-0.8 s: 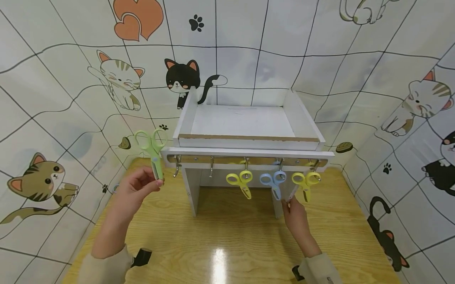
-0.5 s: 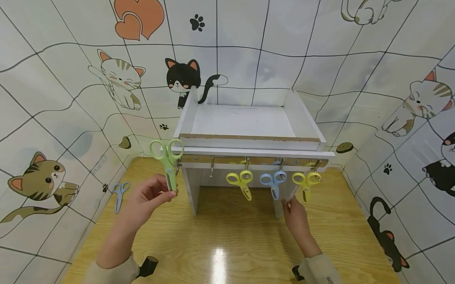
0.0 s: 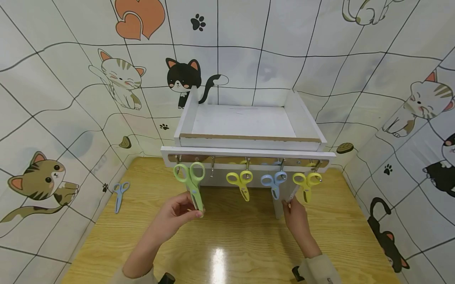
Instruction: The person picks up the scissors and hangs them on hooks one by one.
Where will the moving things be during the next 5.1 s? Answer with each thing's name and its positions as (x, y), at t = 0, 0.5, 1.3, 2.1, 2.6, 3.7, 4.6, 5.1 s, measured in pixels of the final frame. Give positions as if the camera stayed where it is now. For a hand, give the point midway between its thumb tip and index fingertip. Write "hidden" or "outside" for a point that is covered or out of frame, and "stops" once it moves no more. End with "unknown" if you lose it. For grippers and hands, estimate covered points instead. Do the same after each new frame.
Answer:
green scissors: (192, 184) (206, 189) (210, 182) stops
light blue scissors: (120, 195) (120, 195) (120, 195) (120, 195) (120, 195) (126, 194) (132, 194) (139, 192)
left hand: (203, 211) (215, 215) (212, 212) (164, 202) (129, 203) (120, 211) (126, 208) (139, 206)

